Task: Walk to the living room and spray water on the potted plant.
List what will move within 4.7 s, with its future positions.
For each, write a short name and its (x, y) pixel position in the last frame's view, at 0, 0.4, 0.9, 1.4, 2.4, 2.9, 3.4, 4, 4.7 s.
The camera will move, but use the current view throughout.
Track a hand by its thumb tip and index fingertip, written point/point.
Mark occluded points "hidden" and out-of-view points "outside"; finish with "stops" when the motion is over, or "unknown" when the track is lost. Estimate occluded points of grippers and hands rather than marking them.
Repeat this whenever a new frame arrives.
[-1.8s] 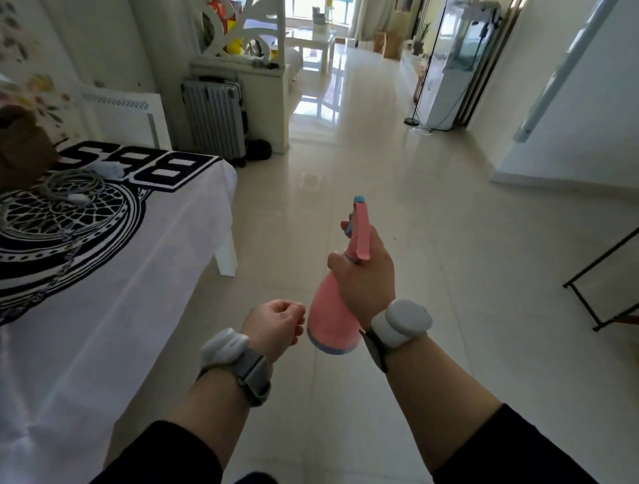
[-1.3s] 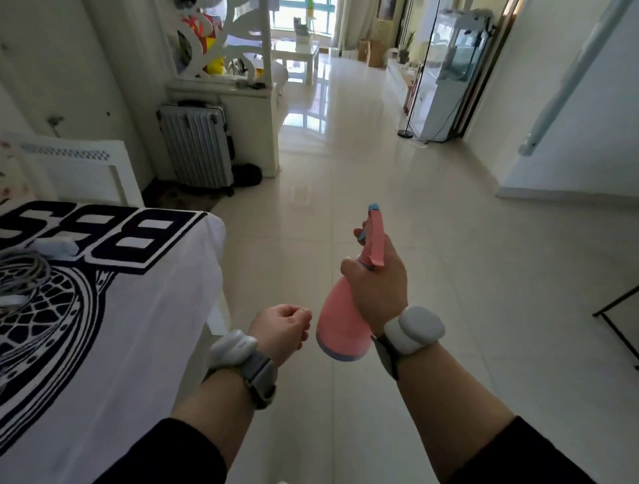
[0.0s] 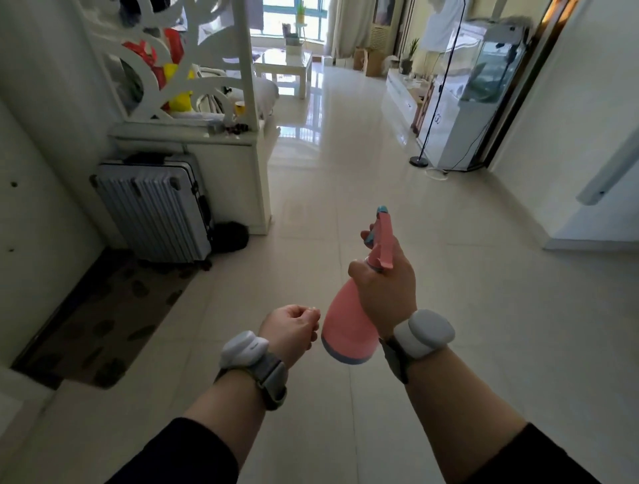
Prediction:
pink spray bottle: (355, 310) (338, 223) (339, 151) (322, 108) (334, 76) (332, 63) (342, 52) (338, 43) (349, 38)
left hand: (315, 309)/(323, 321) (315, 225)/(320, 235) (322, 157)/(328, 163) (309, 120)/(315, 128) (323, 87)/(325, 89) (325, 75)/(326, 75) (335, 62)/(336, 63) (333, 52)/(334, 52) (344, 45)/(344, 50)
right hand: (356, 264)/(365, 236) (338, 189)/(346, 169) (335, 128)/(341, 113) (315, 88)/(324, 83) (334, 67)/(335, 64) (334, 56)/(335, 53) (342, 45)/(342, 41) (339, 39)/(341, 34) (350, 33)/(350, 29)

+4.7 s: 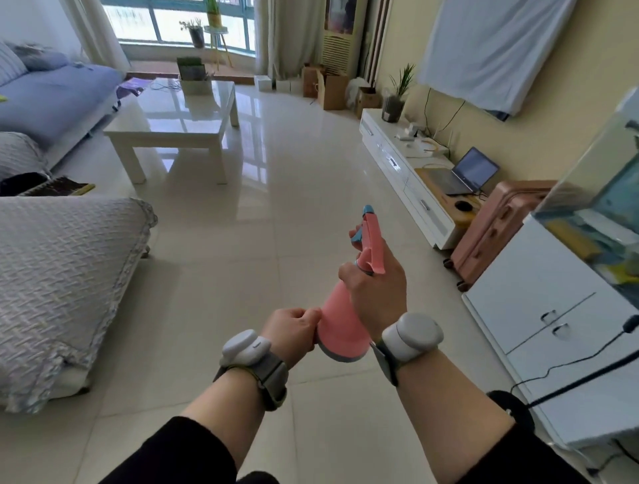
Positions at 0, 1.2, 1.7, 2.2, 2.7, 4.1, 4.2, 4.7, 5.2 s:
pink spray bottle: (347, 309) (339, 115) (331, 93) (340, 77) (351, 66) (382, 59) (383, 61) (387, 65) (392, 75)
left hand: (316, 306)/(319, 330) (326, 130)/(327, 142) (322, 105)/(323, 115) (332, 88)/(331, 96) (343, 74)/(344, 82) (376, 63)/(376, 68) (377, 62)/(377, 67) (386, 60)/(384, 68) (392, 71)/(388, 78)
right hand: (346, 268)/(349, 244) (339, 103)/(339, 90) (332, 82)/(333, 74) (340, 66)/(342, 62) (351, 57)/(353, 53) (383, 49)/(384, 46) (384, 51)/(385, 51) (390, 60)/(392, 59) (393, 71)/(395, 73)

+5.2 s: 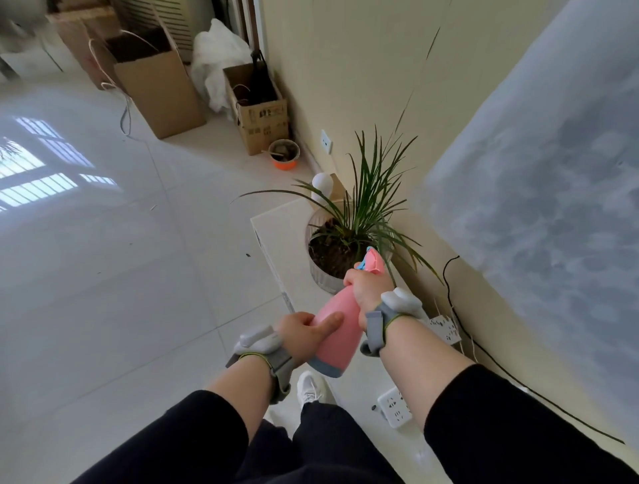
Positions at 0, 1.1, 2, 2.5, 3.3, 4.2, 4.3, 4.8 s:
pink spray bottle: (344, 319) (351, 304) (340, 308) (333, 309) (346, 305) (351, 305) (350, 303) (330, 291)
left hand: (340, 309)/(323, 321) (347, 289)/(325, 300) (335, 293)/(316, 308) (325, 297)/(309, 314) (341, 293)/(322, 307) (343, 291)/(327, 303) (341, 290)/(325, 303) (310, 279)/(308, 302)
right hand: (344, 279)/(349, 264) (357, 272)/(367, 267) (347, 273)/(356, 269) (334, 274)/(341, 257) (351, 272)/(360, 271) (354, 271)/(366, 266) (352, 270)/(363, 267) (326, 256)/(335, 252)

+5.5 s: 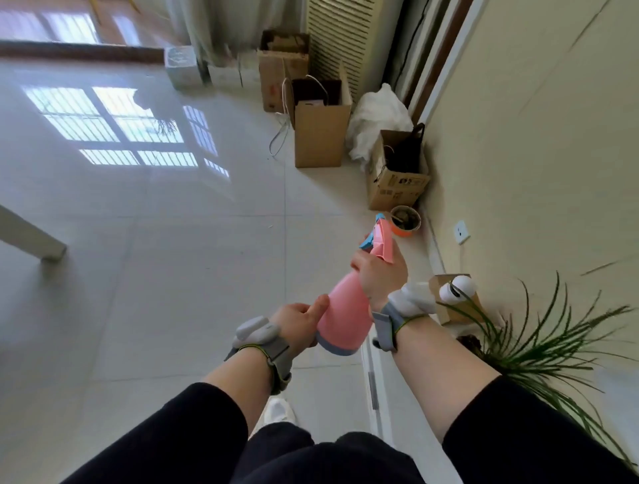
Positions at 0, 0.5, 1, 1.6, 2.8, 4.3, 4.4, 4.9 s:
pink spray bottle: (350, 302) (256, 179) (195, 50) outside outside outside outside outside
left hand: (327, 294)/(324, 325) (233, 174)/(239, 205) (172, 46)/(190, 83) outside/(125, 8) outside outside outside outside
right hand: (357, 258)/(365, 246) (251, 136)/(260, 123) (164, 3)/outside outside outside outside outside outside

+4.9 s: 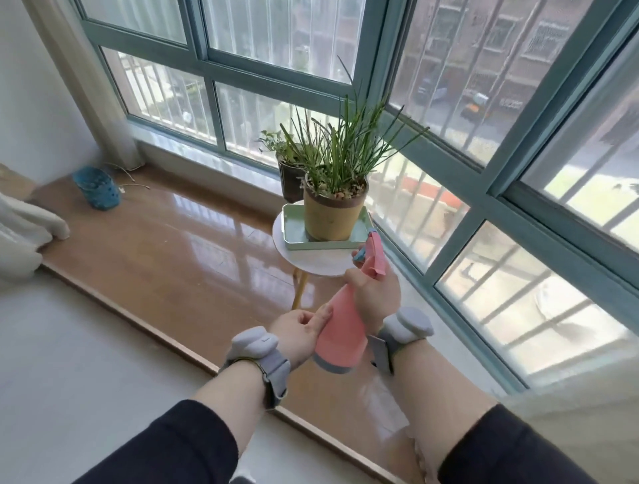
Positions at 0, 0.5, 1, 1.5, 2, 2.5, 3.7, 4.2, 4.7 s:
pink spray bottle: (346, 318) (330, 243) (338, 230) (341, 224) (335, 228) (329, 237) (299, 232) (253, 218) (230, 200)
left hand: (330, 302)/(320, 333) (318, 231)/(301, 254) (324, 219)/(315, 235) (328, 213)/(318, 230) (322, 217)/(312, 235) (314, 224)/(305, 244) (286, 221)/(273, 237) (240, 201)/(235, 218) (222, 185)/(223, 200)
right hand: (348, 273)/(356, 266) (335, 211)/(338, 210) (339, 202)/(343, 205) (338, 197)/(344, 198) (334, 201)/(337, 198) (327, 210)/(330, 206) (299, 206)/(301, 206) (268, 193)/(281, 194) (246, 174)/(252, 173)

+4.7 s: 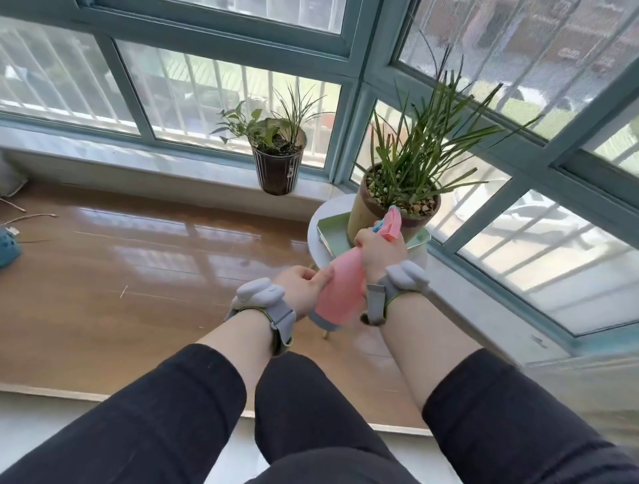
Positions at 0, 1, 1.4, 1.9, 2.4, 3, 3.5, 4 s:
pink spray bottle: (347, 280) (325, 221) (299, 202) (273, 162) (303, 155) (295, 149) (288, 148) (296, 161)
left hand: (328, 261)/(319, 274) (316, 199)/(305, 219) (295, 186)/(276, 201) (273, 144)/(253, 164) (305, 137)/(287, 153) (301, 130)/(283, 148) (295, 127)/(274, 136) (302, 135)/(286, 154)
right hand: (363, 238)/(370, 233) (347, 192)/(355, 194) (329, 177)/(336, 176) (302, 133)/(326, 137) (334, 131)/(354, 142) (328, 134)/(335, 137) (322, 141)/(329, 147) (325, 155)/(328, 165)

